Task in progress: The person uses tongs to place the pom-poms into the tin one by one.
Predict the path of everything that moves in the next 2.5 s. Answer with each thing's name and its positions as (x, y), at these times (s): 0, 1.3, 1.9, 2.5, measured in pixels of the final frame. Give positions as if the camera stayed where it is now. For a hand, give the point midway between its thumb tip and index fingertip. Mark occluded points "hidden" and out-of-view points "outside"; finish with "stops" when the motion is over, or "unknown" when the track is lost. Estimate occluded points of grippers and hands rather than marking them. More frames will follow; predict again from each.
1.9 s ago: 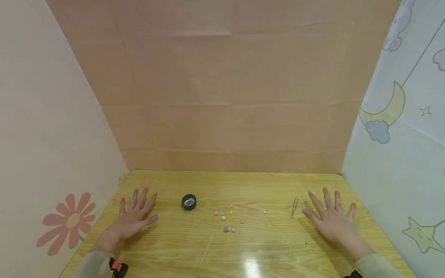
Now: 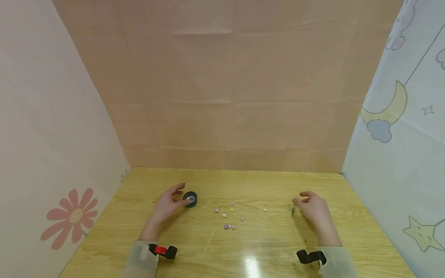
right hand: (303, 198) (299, 207) (299, 208) (298, 204)

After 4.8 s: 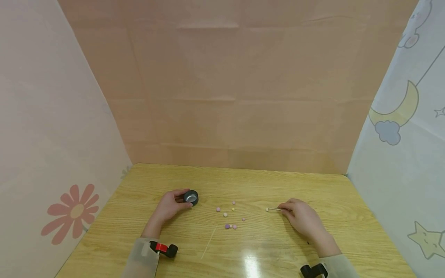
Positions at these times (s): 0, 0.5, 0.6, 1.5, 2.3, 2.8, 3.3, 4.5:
small metal tongs: (278, 209) (279, 211) (279, 210) (277, 206) (241, 194) (220, 195) (205, 192) (204, 192)
tiny pale pink pom-pom: (267, 209) (268, 211) (268, 210) (267, 207) (231, 194) (209, 195) (196, 194) hidden
right hand: (285, 213) (284, 214) (285, 215) (284, 210) (247, 198) (224, 199) (210, 196) (208, 196)

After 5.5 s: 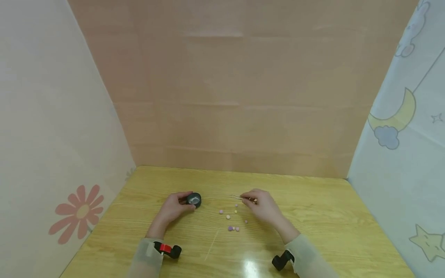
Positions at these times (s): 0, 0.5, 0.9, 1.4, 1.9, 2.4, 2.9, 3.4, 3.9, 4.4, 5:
small metal tongs: (241, 198) (251, 206) (257, 216) (256, 219) (256, 219) (257, 219) (256, 219) (258, 215) (253, 210) (247, 206) (236, 201)
tiny pink pom-pom: (246, 222) (246, 222) (246, 222) (246, 222) (246, 222) (246, 222) (247, 220) (248, 216) (243, 211) (237, 206) (226, 201)
right hand: (244, 202) (256, 209) (262, 219) (261, 222) (262, 222) (262, 223) (261, 223) (263, 220) (259, 215) (252, 211) (242, 206)

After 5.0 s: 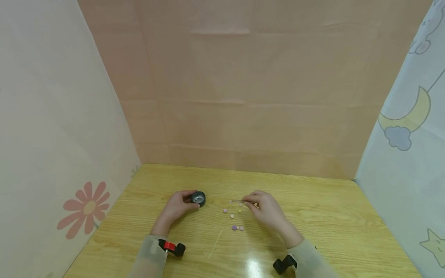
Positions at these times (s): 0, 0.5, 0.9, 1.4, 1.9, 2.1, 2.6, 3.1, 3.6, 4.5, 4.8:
small metal tongs: (241, 201) (223, 198) (215, 193) (213, 192) (209, 196) (209, 196) (213, 193) (212, 193) (218, 195) (246, 199) (251, 201)
tiny pink pom-pom: (230, 201) (212, 199) (204, 193) (203, 193) (200, 197) hidden hidden hidden hidden hidden hidden
right hand: (246, 206) (226, 203) (218, 196) (215, 196) (214, 199) (213, 199) (216, 197) (214, 196) (220, 198) (251, 204) (256, 204)

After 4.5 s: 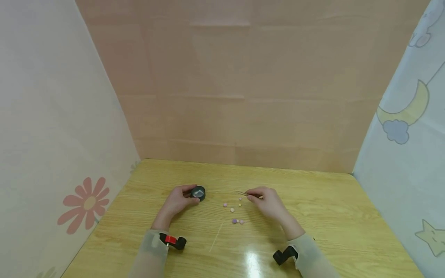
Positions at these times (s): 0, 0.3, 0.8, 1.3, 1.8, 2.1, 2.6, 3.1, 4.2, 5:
small metal tongs: (245, 194) (250, 195) (251, 197) (251, 198) (251, 199) (251, 199) (251, 198) (251, 198) (256, 194) (247, 192)
right hand: (250, 198) (255, 199) (256, 200) (255, 201) (255, 203) (254, 203) (255, 202) (255, 203) (260, 197) (251, 195)

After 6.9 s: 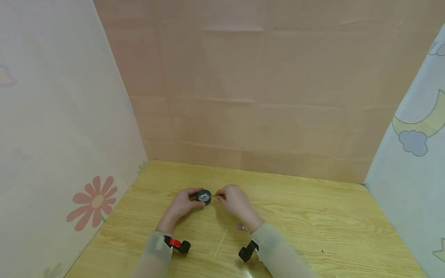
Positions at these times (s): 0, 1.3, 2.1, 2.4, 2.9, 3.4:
small metal tongs: (216, 196) (216, 196) (232, 196) (245, 202) (257, 218) (260, 225)
right hand: (218, 199) (220, 200) (236, 200) (249, 207) (260, 222) (263, 229)

